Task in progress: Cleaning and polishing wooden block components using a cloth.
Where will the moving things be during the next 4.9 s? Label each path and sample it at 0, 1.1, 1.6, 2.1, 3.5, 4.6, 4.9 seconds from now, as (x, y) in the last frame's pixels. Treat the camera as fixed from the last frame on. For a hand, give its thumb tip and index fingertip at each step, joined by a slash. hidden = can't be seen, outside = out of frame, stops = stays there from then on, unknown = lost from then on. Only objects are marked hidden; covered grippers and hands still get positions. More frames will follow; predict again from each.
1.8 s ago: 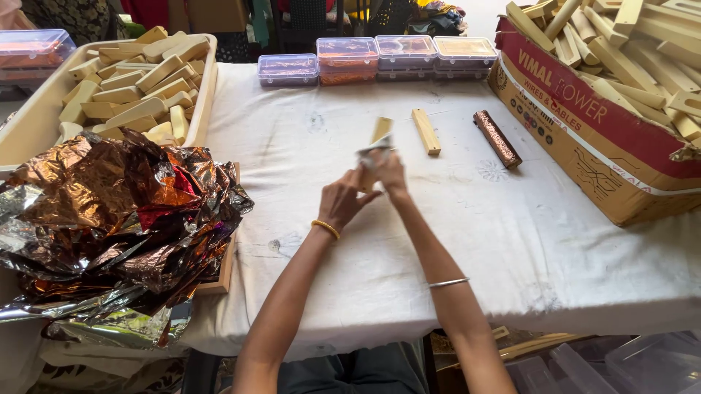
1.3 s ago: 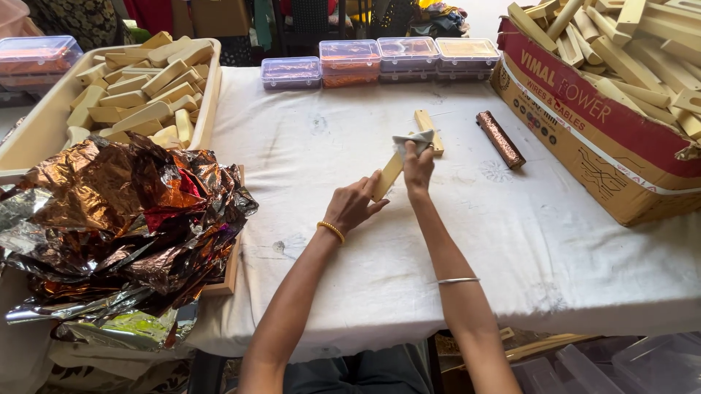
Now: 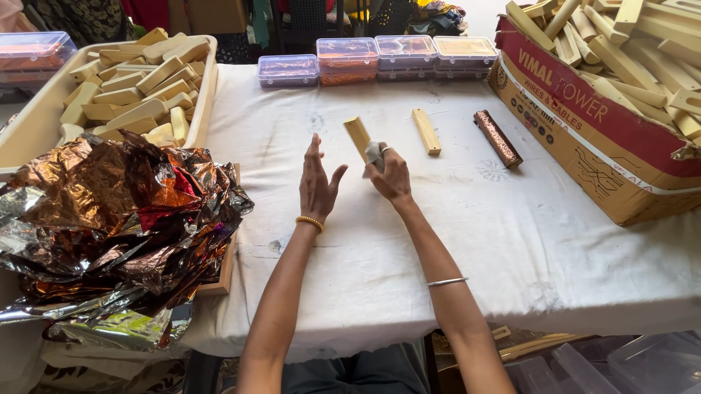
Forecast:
slotted pale wooden block: (363, 144) (367, 172) (359, 170) (359, 169) (362, 168) (359, 170) (367, 169)
small grey-white cloth: (373, 155) (338, 175) (368, 161) (381, 164) (384, 156) (365, 158) (369, 158)
left hand: (350, 167)/(315, 136) (326, 163)/(333, 186) (325, 157)/(340, 167) (332, 160)/(342, 167) (332, 158)/(346, 167) (328, 159)/(343, 170) (324, 159)/(334, 186)
right hand: (371, 161)/(376, 148) (336, 182)/(337, 167) (352, 167)/(366, 154) (380, 156)/(377, 154) (382, 161)/(382, 151) (368, 158)/(366, 159) (340, 176)/(339, 165)

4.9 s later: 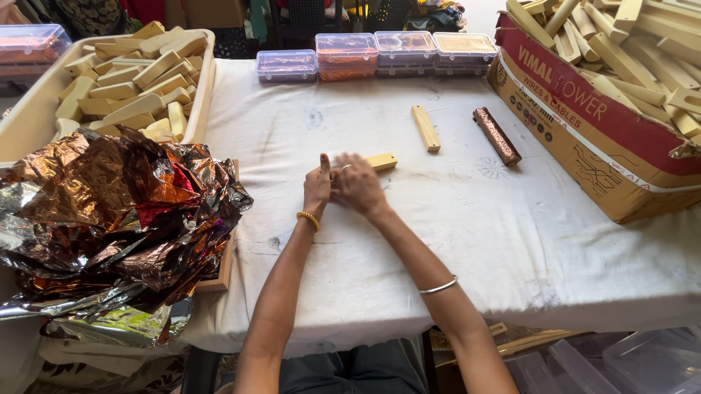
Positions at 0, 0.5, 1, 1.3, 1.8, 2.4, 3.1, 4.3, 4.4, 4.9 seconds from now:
small grey-white cloth: (368, 154) (375, 153) (381, 152) (375, 153) (363, 155) (348, 158) hidden (357, 165) (350, 176) (349, 176)
left hand: (323, 155)/(333, 183) (325, 153)/(342, 164) (324, 153)/(339, 164) (324, 155)/(334, 179) (328, 153)/(344, 173) (333, 153)/(343, 163) (344, 170)/(335, 141) (354, 171)/(337, 161) (344, 177)/(336, 162) (347, 175)/(337, 165)
right hand: (339, 172)/(337, 161) (371, 158)/(369, 149) (381, 154)/(381, 146) (331, 173)/(333, 157) (334, 184)/(345, 160) (346, 171)/(350, 159) (344, 156)/(342, 160) (358, 151)/(360, 157) (349, 154)/(348, 159) (341, 159)/(350, 162)

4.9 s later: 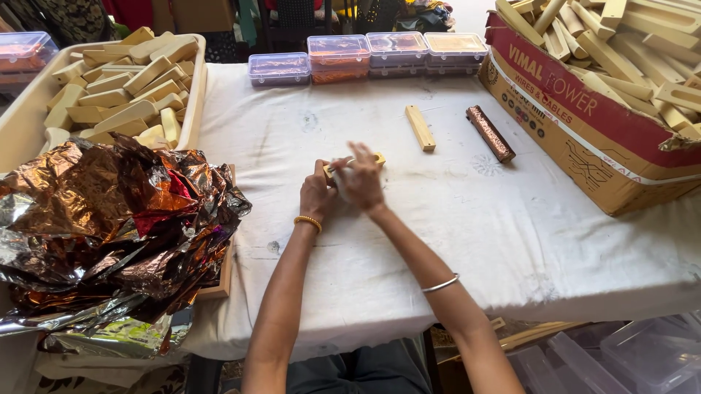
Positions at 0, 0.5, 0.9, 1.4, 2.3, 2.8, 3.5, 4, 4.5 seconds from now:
slotted pale wooden block: (353, 164) (350, 165) (352, 165) (347, 165) (339, 182) stops
small grey-white cloth: (342, 178) (361, 162) (372, 169) (359, 175) (349, 188) (353, 170) (351, 169) (359, 171) hidden
right hand: (334, 162)/(342, 165) (352, 156)/(363, 159) (366, 152)/(374, 158) (353, 158)/(359, 162) (341, 176)/(343, 168) (350, 166)/(360, 159) (345, 166)/(356, 161) (349, 166)/(362, 161) (351, 175)/(361, 150)

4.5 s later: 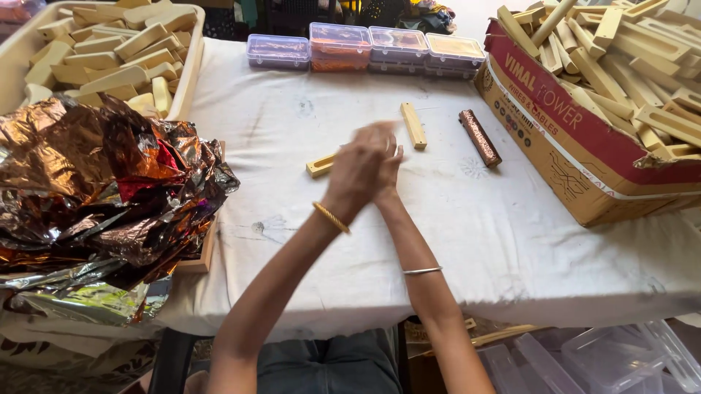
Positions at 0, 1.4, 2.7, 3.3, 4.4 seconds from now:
slotted pale wooden block: (328, 163) (360, 159) (354, 166) (372, 159) (381, 166)
small grey-white cloth: hidden (373, 156) (390, 156) (389, 145) (393, 150)
left hand: (387, 167)/(391, 143) (349, 173)/(326, 129) (344, 178)/(338, 149) (351, 175)/(348, 161) (375, 184)/(364, 173)
right hand: (349, 160)/(360, 137) (368, 149)/(372, 149) (354, 159)/(354, 158) (399, 144)/(394, 146) (417, 139)/(405, 155)

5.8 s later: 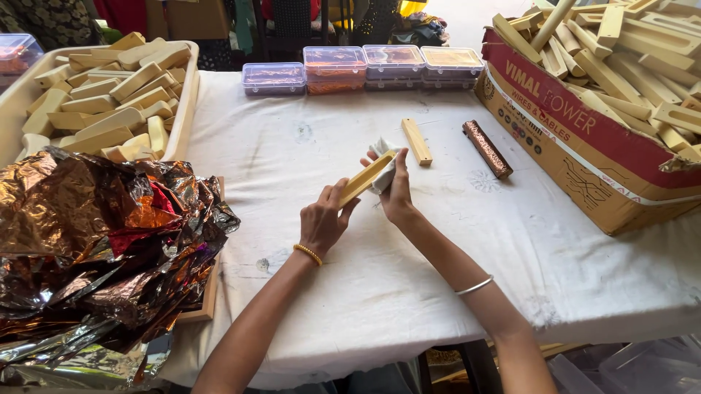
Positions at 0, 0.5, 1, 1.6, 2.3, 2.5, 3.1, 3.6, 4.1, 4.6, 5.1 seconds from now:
slotted pale wooden block: (365, 178) (379, 182) (378, 185) (382, 180) (384, 191) (390, 195) (393, 198) (383, 191) (370, 157) (378, 188) (338, 180)
small grey-white cloth: (383, 163) (378, 169) (373, 171) (373, 180) (388, 173) (401, 165) (405, 165) (389, 175) (363, 187) (378, 195) (370, 185)
left hand: (358, 202)/(345, 180) (372, 217)/(360, 185) (370, 224)/(359, 190) (376, 222)/(361, 188) (380, 230)/(367, 194) (382, 237)/(370, 201) (384, 239)/(369, 209) (376, 225)/(362, 209) (370, 219)/(341, 174) (351, 193)/(344, 185) (313, 166)/(311, 163)
right hand: (406, 152)/(381, 150) (382, 155)/(378, 159) (375, 157)/(371, 161) (375, 155)/(373, 171) (391, 146)/(387, 153) (402, 144)/(398, 146) (409, 142)/(404, 144) (392, 146)/(388, 147) (349, 169)/(353, 166) (346, 192)/(346, 181) (352, 199)/(354, 182)

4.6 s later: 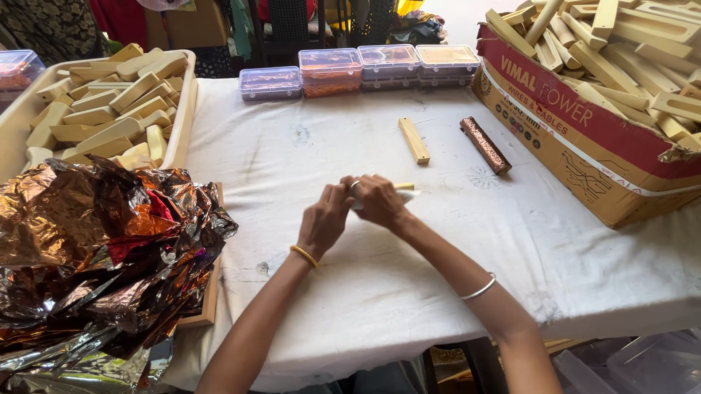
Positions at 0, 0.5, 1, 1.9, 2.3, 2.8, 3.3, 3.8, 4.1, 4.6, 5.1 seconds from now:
slotted pale wooden block: (378, 189) (337, 183) (369, 190) (355, 198) (361, 194) (353, 191) (348, 180) (284, 170) (289, 171) (281, 177) (281, 177)
slotted pale wooden block: (414, 141) (414, 141) (414, 141) (414, 141) (414, 141) (414, 141) (414, 141) (414, 141) (395, 144) (359, 195) (364, 210)
small grey-white cloth: (378, 197) (369, 187) (399, 163) (383, 178) (389, 170) (382, 185) (388, 186) (416, 168) (405, 164) (401, 176) (400, 153)
left hand: (350, 196)/(343, 188) (312, 170)/(310, 167) (365, 205)/(353, 207) (355, 210)/(338, 213) (358, 207)/(345, 211) (348, 205)/(331, 191) (327, 185)/(328, 169) (282, 188)/(279, 177) (301, 195)/(293, 174) (323, 197)/(299, 171) (360, 245)/(349, 207)
right hand: (345, 194)/(345, 183) (352, 201)/(353, 184) (385, 149)/(382, 160) (371, 166)/(372, 181) (374, 162)/(373, 171) (374, 158)/(367, 179) (378, 160)/(384, 172) (409, 170)/(412, 157) (400, 171)/(398, 162) (387, 162)/(388, 158) (391, 160)/(409, 135)

